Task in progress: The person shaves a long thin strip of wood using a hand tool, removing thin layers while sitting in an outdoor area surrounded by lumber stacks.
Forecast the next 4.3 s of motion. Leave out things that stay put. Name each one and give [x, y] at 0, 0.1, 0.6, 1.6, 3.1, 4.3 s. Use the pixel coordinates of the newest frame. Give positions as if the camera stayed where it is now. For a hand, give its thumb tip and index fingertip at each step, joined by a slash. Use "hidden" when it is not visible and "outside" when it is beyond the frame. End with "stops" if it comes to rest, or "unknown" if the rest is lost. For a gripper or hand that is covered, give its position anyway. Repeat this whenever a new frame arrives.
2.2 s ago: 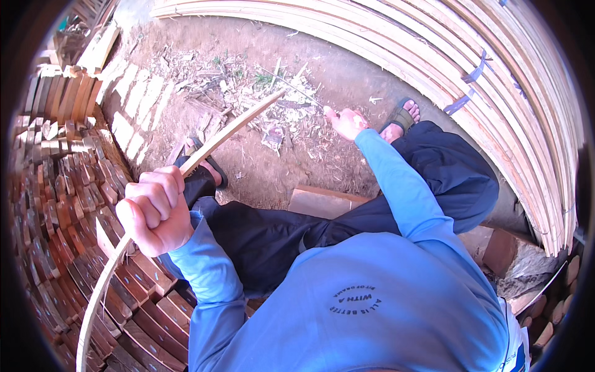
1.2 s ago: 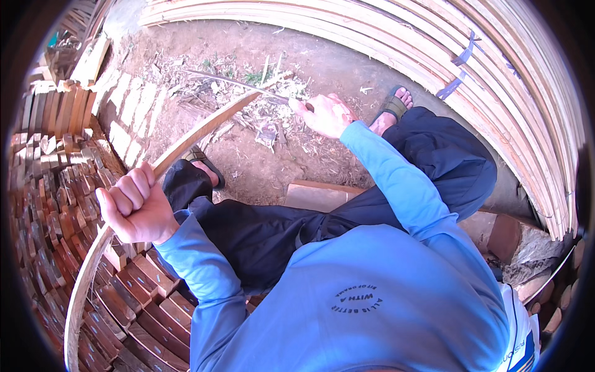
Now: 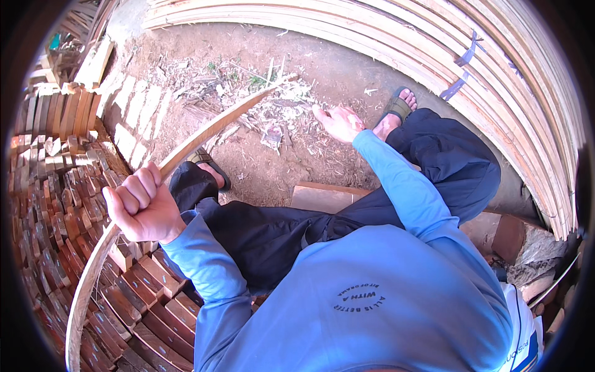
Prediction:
machete with wooden handle: [297, 100] [284, 96] [273, 107] [288, 102] [282, 105] [287, 105]
right hand: [315, 109]/[328, 124] [311, 113]/[322, 128] [306, 119]/[321, 134] stops

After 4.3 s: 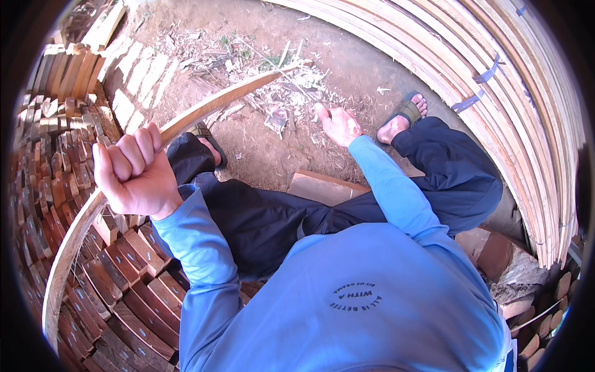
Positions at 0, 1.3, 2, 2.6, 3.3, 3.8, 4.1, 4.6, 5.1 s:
machete with wooden handle: [299, 89] [305, 85] [310, 81] [294, 79] [313, 86] [292, 85] [291, 84] [298, 92] [300, 91]

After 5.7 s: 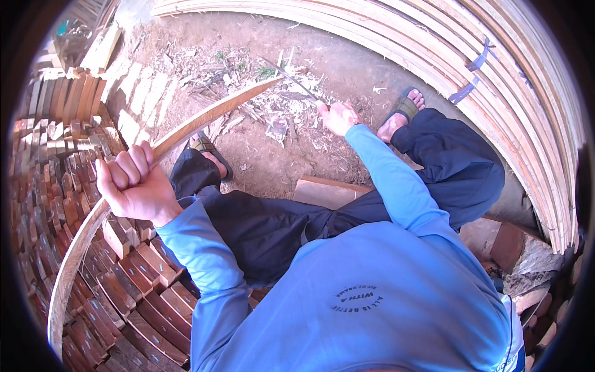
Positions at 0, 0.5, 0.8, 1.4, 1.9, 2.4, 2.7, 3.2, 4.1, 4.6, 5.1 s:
long thin wooden strip: [161, 148] [160, 144] [162, 142] [112, 198] [111, 199] [116, 201] [115, 206] [171, 150] [169, 145] [160, 148] [155, 143]
machete with wooden handle: [305, 89] [301, 95] [293, 87] [308, 94] [308, 90] [307, 87] [310, 91] [312, 88] [324, 82] [297, 95] [294, 87]
left hand: [97, 165]/[121, 192] [94, 165]/[120, 191] [99, 161]/[125, 189] [119, 145]/[142, 177] [111, 142]/[140, 171] [116, 147]/[146, 174] [110, 151]/[140, 178] [104, 171]/[135, 198] [98, 164]/[128, 191] [96, 164]/[121, 192] [92, 157]/[113, 187]
right hand: [319, 104]/[330, 118] [318, 99]/[331, 116] [315, 104]/[327, 118] [319, 107]/[331, 118] [323, 115]/[330, 118] [326, 115]/[334, 113] [324, 112]/[337, 109] [326, 99]/[330, 120] [332, 92]/[347, 98] [316, 113]/[325, 122] [314, 107]/[322, 115]

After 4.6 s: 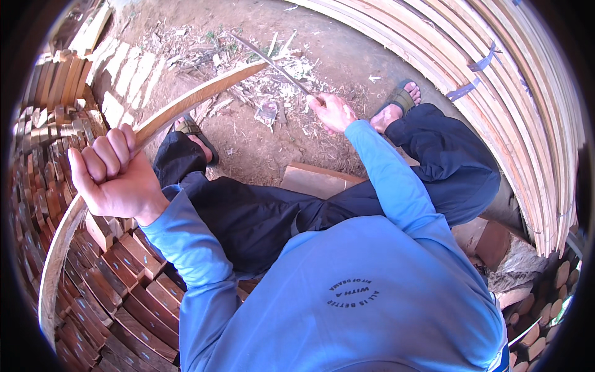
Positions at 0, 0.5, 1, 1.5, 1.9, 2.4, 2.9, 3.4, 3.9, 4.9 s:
long thin wooden strip: [143, 133] [139, 127] [126, 119] [127, 122] [128, 122] [130, 124] [130, 132] [131, 131] [129, 133] [133, 156]
machete with wooden handle: [292, 79] [289, 70] [329, 64] [332, 49] [325, 46] [317, 62] [302, 73] [327, 61] [311, 68] [269, 93]
left hand: [73, 154]/[101, 185] [69, 146]/[93, 178] [60, 134]/[80, 163] [64, 136]/[83, 167] [63, 140]/[86, 169] [65, 142]/[87, 171] [66, 152]/[88, 179] [67, 156]/[89, 182] [64, 161]/[87, 186] [79, 174]/[100, 197]
right hand: [311, 98]/[320, 109] [310, 92]/[317, 101] [337, 78]/[335, 93] [333, 73]/[329, 85] [326, 71]/[325, 83] [322, 77]/[320, 90] [313, 87]/[315, 101] [329, 79]/[331, 92] [316, 87]/[320, 97] [286, 108]/[291, 119]

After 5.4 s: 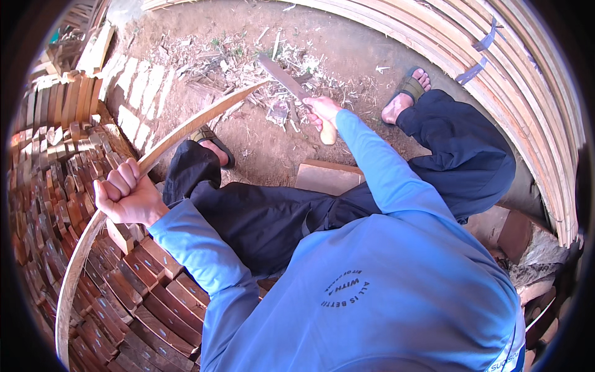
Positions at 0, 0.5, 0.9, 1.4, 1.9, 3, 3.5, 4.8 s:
machete with wooden handle: [294, 87] [301, 75] [302, 80] [308, 81] [301, 77] [290, 88] [308, 76] [289, 95]

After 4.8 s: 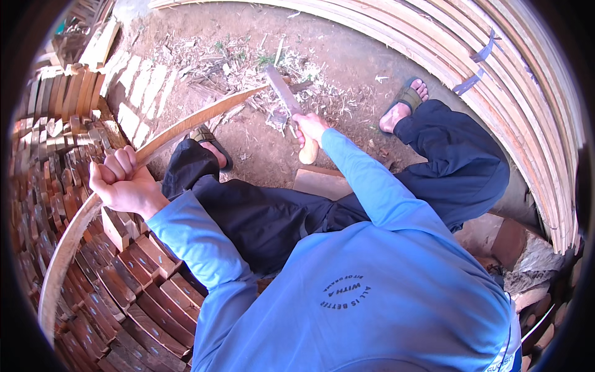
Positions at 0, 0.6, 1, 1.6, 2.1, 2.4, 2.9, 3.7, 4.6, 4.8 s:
machete with wooden handle: [289, 100] [306, 78] [296, 81] [294, 94] [302, 86] [290, 101] [296, 92] [297, 92] [290, 93] [296, 85]
right hand: [297, 115]/[300, 125] [309, 99]/[312, 110] [302, 101]/[306, 114] [304, 108]/[309, 117] [307, 104]/[312, 114] [299, 117]/[303, 125] [303, 109]/[307, 117] [300, 113]/[304, 121] [300, 107]/[308, 116] [297, 107]/[302, 115]

